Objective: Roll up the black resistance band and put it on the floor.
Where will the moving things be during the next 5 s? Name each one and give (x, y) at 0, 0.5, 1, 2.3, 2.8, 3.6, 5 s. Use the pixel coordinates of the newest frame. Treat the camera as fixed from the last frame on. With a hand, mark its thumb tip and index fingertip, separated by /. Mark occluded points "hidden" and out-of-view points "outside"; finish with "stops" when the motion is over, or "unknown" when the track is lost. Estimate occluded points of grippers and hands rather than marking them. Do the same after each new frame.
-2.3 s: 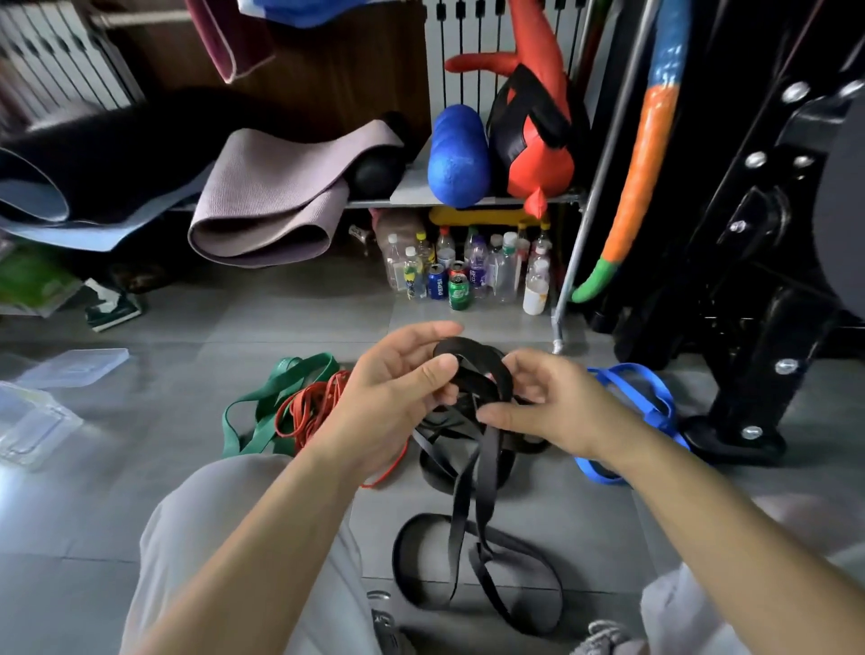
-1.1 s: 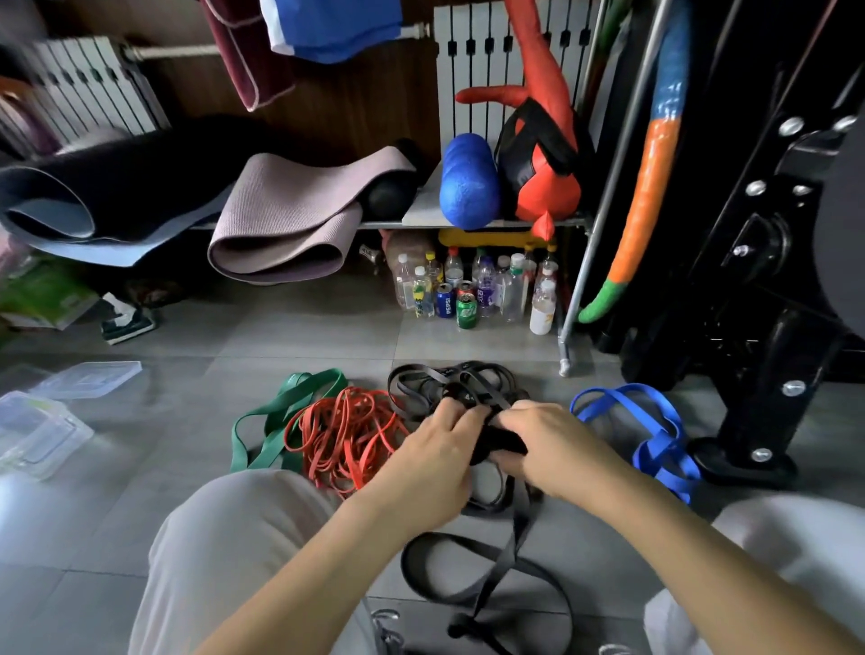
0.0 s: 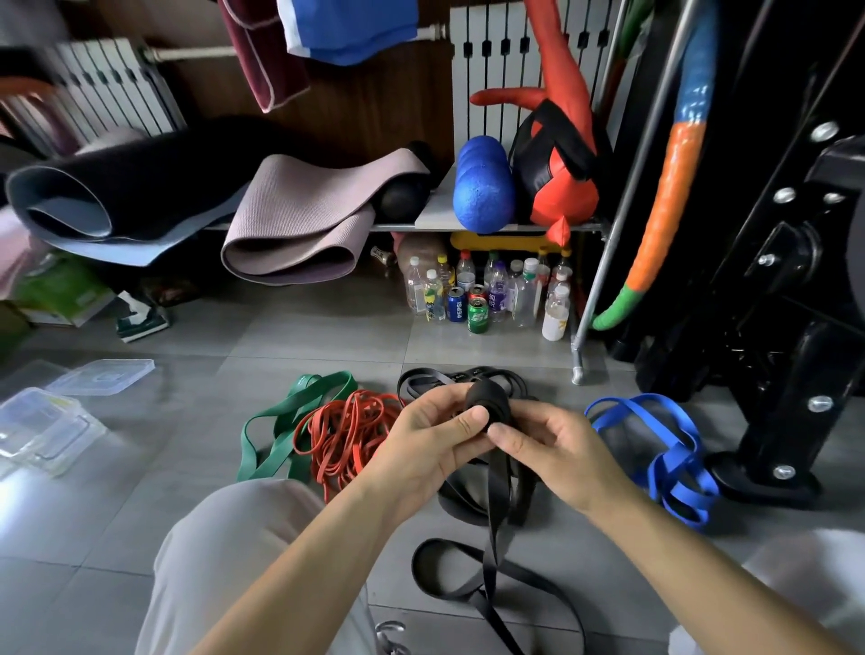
black resistance band: (491, 425) (511, 439) (515, 411) (505, 438) (513, 442) (514, 434) (504, 423)
left hand: (486, 414)/(497, 394) (488, 449)/(491, 424) (489, 417)/(493, 398) (495, 436)/(509, 409) (499, 446)/(511, 412) (499, 437)/(507, 386) (488, 423)/(499, 391)
right hand: (485, 429)/(477, 411) (502, 448)/(497, 430) (517, 410)/(507, 388) (501, 454)/(496, 417) (510, 455)/(504, 434) (516, 440)/(509, 419) (509, 447)/(511, 413)

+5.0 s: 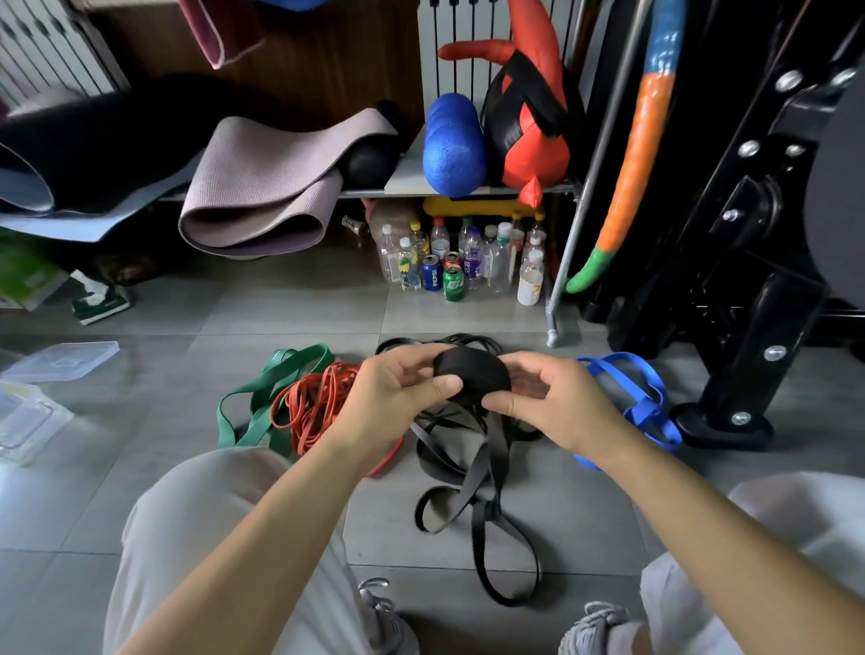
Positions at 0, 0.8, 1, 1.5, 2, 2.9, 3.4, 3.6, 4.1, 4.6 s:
black resistance band: (473, 381) (480, 393) (472, 386) (479, 408) (473, 370) (401, 322) (385, 261) (404, 255) (445, 307) (457, 332)
left hand: (457, 382)/(467, 350) (468, 400)/(476, 375) (459, 386)/(468, 360) (470, 416)/(482, 384) (454, 376)/(461, 343) (390, 330)/(395, 293) (368, 270)/(381, 232) (389, 265)/(403, 228) (434, 306)/(440, 271) (452, 336)/(455, 301)
right hand: (479, 403)/(479, 370) (483, 409)/(482, 382) (485, 415)/(484, 380) (484, 419)/(474, 400) (487, 394)/(491, 350) (497, 381)/(502, 373) (486, 274)/(485, 306) (438, 330)/(443, 317) (474, 331)/(465, 294) (474, 362)/(469, 323)

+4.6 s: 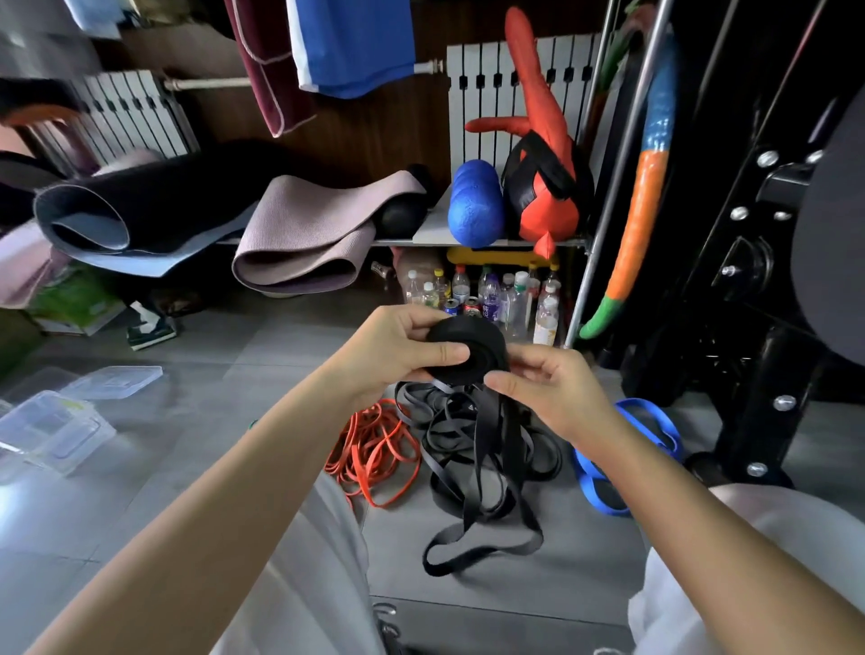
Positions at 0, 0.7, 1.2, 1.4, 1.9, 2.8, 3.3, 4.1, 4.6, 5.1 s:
black resistance band: (470, 354) (446, 307) (383, 278) (387, 292) (370, 298) (455, 366) (467, 376) (468, 376) (477, 401) (478, 374)
left hand: (466, 357)/(469, 329) (441, 306)/(449, 277) (378, 275)/(375, 247) (382, 287)/(381, 260) (366, 295)/(365, 268) (451, 375)/(459, 347) (467, 380)/(479, 348) (448, 364)/(458, 350) (468, 409)/(479, 387) (474, 382)/(469, 359)
right hand: (484, 380)/(480, 347) (497, 432)/(506, 434) (549, 411)/(549, 413) (546, 423)/(550, 427) (566, 424)/(559, 443) (479, 414)/(486, 363) (484, 402)/(482, 367) (476, 386)/(480, 353) (480, 410)/(477, 383) (493, 395)/(497, 366)

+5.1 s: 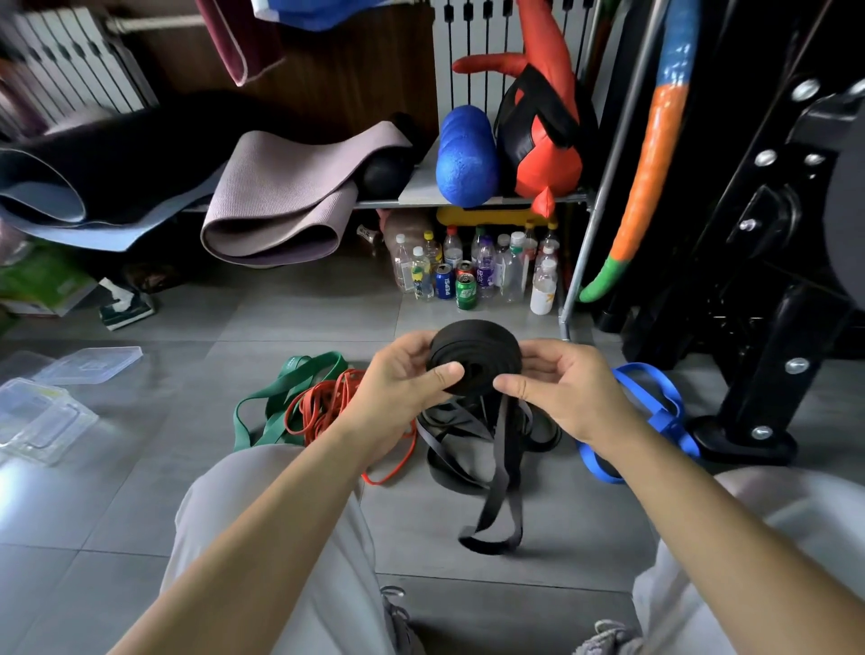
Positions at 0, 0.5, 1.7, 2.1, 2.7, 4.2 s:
black resistance band: (474, 361) (469, 367) (501, 357) (516, 385) (516, 397) (509, 389)
left hand: (470, 371)/(464, 343) (459, 369)/(467, 343) (477, 364)/(476, 328) (495, 367)/(528, 324) (499, 398)/(521, 332) (490, 387)/(486, 342)
right hand: (493, 384)/(497, 351) (491, 395)/(484, 351) (524, 372)/(530, 344) (520, 392)/(520, 357) (515, 407)/(519, 384) (530, 396)/(527, 368)

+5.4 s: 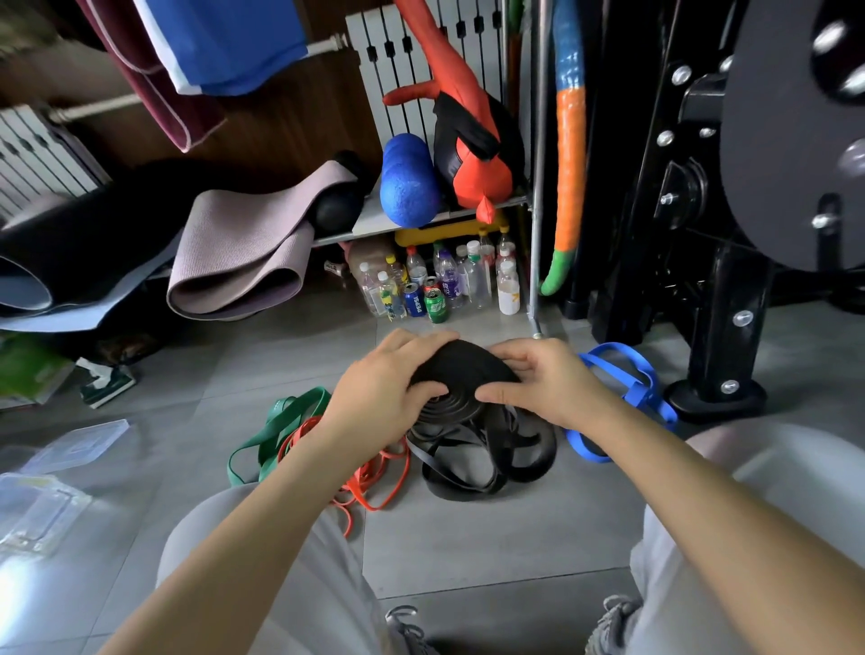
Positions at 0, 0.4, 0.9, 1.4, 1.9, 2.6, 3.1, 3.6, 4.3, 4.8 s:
black resistance band: (462, 385) (460, 396) (391, 342) (357, 371) (421, 393) (445, 400) (430, 389) (440, 400) (431, 397) (456, 391)
left hand: (442, 380)/(456, 326) (447, 403)/(446, 335) (361, 336)/(366, 285) (336, 366)/(345, 323) (402, 382)/(420, 344) (424, 391)/(433, 350) (415, 380)/(416, 335) (434, 394)/(422, 355) (418, 394)/(406, 357) (442, 386)/(424, 369)
right hand: (475, 393)/(468, 357) (470, 395)/(464, 370) (489, 384)/(501, 364) (533, 318)/(530, 336) (475, 372)/(472, 353) (463, 404)/(457, 369) (466, 400)/(456, 370) (474, 389)/(469, 367) (474, 415)/(475, 389) (501, 383)/(502, 370)

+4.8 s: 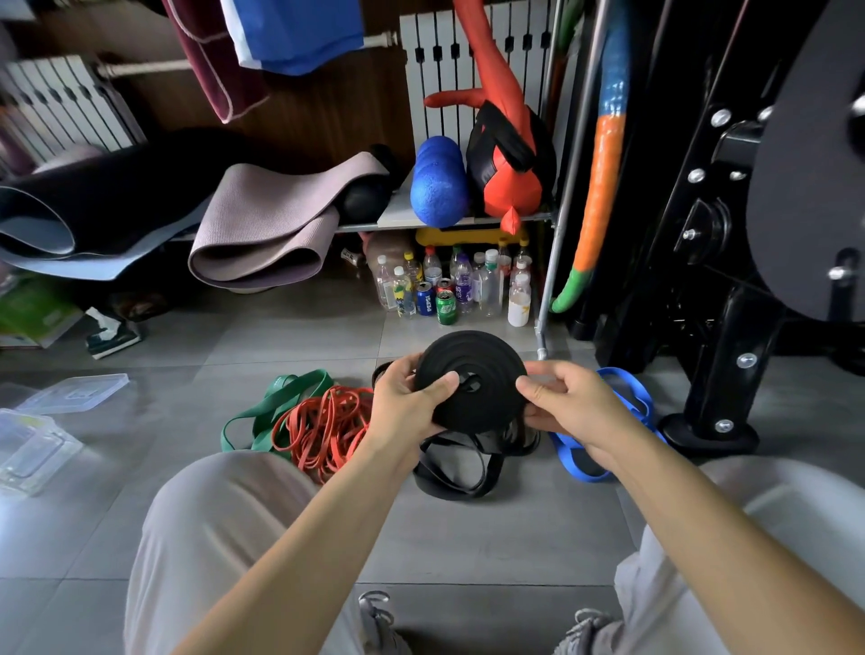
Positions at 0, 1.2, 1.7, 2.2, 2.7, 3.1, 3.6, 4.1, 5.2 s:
black resistance band: (470, 382) (515, 368) (541, 471) (533, 487) stops
black resistance band: (462, 455) (462, 455) (462, 455) (481, 387) (473, 377) (458, 316) (419, 260) (391, 231) (380, 240)
left hand: (457, 376)/(441, 358) (493, 360)/(496, 359) (507, 488)/(510, 487) (500, 484)/(506, 488) (473, 487)/(472, 480) (451, 348)/(444, 340) (416, 160)/(407, 148) (345, 121)/(341, 111) (273, 168)/(259, 158)
right hand: (514, 381)/(516, 370) (519, 369)/(540, 377) (539, 473)/(564, 485) (526, 495)/(556, 508) (547, 480)/(564, 481) (498, 390)/(504, 375) (409, 252)/(451, 198) (427, 297)/(435, 299) (380, 147)/(385, 140)

